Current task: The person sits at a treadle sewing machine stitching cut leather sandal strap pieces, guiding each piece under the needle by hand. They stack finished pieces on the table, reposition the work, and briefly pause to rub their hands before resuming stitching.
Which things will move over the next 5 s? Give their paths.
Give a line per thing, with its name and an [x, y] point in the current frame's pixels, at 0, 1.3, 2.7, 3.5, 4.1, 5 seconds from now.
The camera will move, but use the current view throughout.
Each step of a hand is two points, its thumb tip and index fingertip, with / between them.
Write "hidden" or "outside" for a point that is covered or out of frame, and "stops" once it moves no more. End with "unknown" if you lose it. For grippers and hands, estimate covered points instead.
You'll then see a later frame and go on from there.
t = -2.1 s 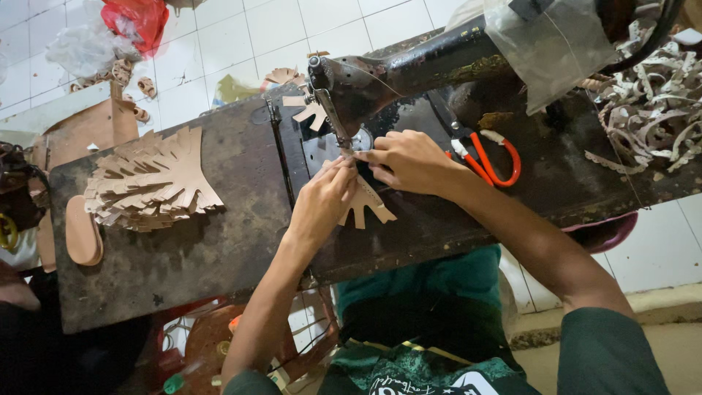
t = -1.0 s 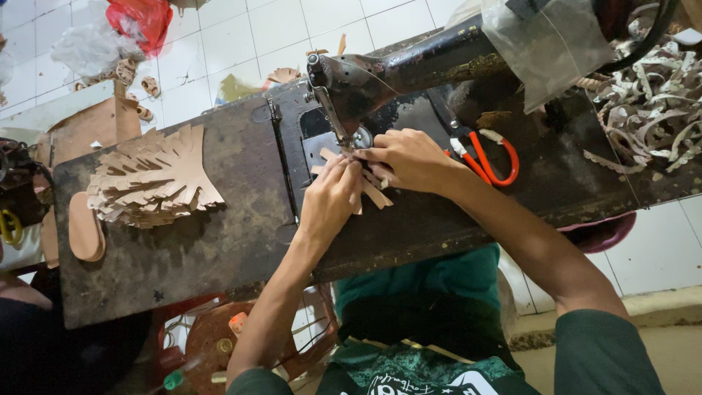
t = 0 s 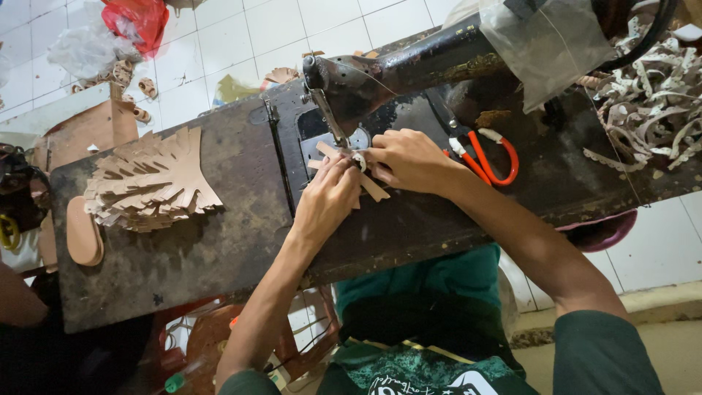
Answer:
tan fringed leather sandal piece: [348, 173] [338, 164] [329, 150] [326, 145] [323, 138] [319, 132]

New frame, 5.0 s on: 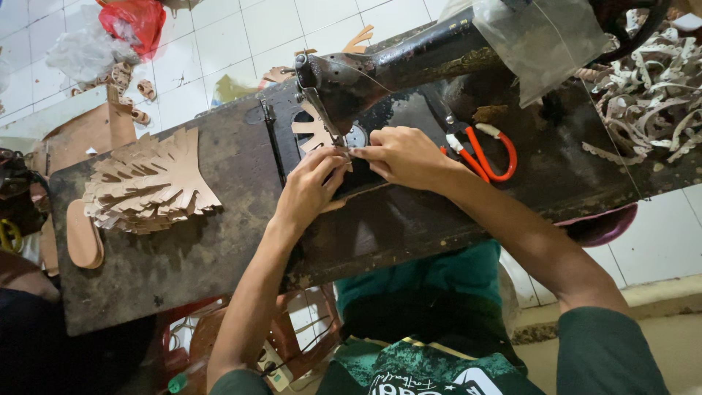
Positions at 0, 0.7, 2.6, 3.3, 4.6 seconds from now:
tan fringed leather sandal piece: [316, 131] [314, 129] [304, 93] [320, 157] [294, 134]
tan fringed leather sandal piece: [356, 41] [356, 41] hidden [302, 89] [290, 64]
left hand: [345, 171]/[343, 162] [339, 166]/[343, 156] [326, 85]/[301, 61] [312, 171]/[315, 160] [291, 133]/[282, 100]
right hand: [368, 165]/[354, 154] [367, 166]/[350, 153] outside [366, 103]/[359, 92] [362, 97]/[385, 116]

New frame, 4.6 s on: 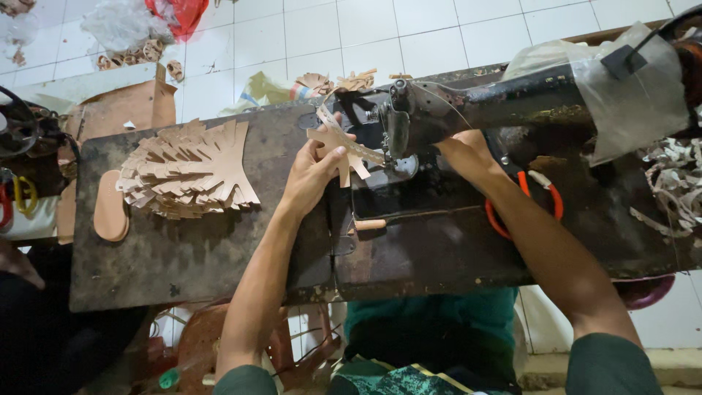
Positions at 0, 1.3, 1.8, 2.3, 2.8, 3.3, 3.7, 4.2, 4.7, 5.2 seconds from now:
tan fringed leather sandal piece: [342, 147] [355, 134] stops
tan fringed leather sandal piece: hidden [224, 171] [264, 191] [333, 205] [430, 219] [431, 222] [415, 221] [403, 227] [408, 220] [393, 209]
narrow pale scalloped trim strip: hidden hidden hidden hidden outside outside outside [692, 138] outside [543, 242]
left hand: [344, 146]/[338, 113] [254, 120]/[249, 133] [247, 140]/[247, 135] [313, 154]/[311, 141] [428, 182]/[426, 162] [426, 183]/[425, 168] [406, 185]/[406, 174] [400, 184]/[398, 168] [402, 177]/[398, 162] [501, 239]/[508, 218]
right hand: [417, 125]/[434, 145] [401, 227]/[406, 190] outside outside outside outside outside [689, 124]/[678, 134] outside [516, 244]/[519, 238]

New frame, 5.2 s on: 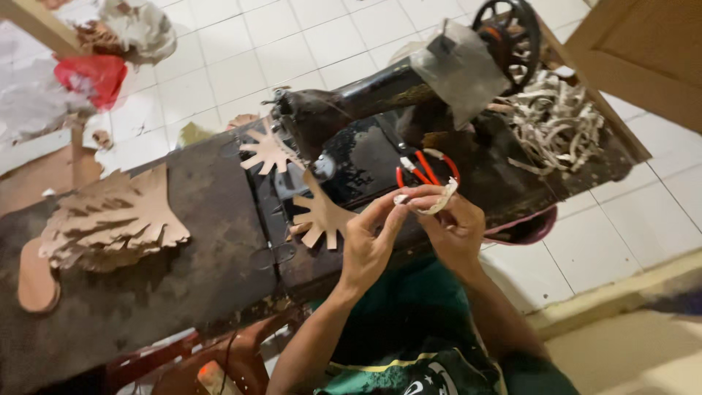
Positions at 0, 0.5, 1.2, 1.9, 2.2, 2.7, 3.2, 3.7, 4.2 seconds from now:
tan fringed leather sandal piece: [322, 214] [322, 214] [322, 214] [337, 226] stops
narrow pale scalloped trim strip: [437, 202] [400, 202] [369, 241] [347, 214] [348, 214] [345, 215] hidden hidden hidden
left hand: [404, 209]/[407, 191] [361, 203]/[365, 202] [354, 218]/[352, 215] [324, 209]/[317, 199] [323, 209]/[317, 188] stops
right hand: [416, 210]/[417, 204] [382, 229]/[384, 222] [366, 223]/[373, 215] [326, 189]/[338, 180] [329, 193]/[332, 184] [330, 198]/[325, 188] [328, 205]/[325, 190] [330, 208]/[325, 183] [332, 213]/[326, 183]

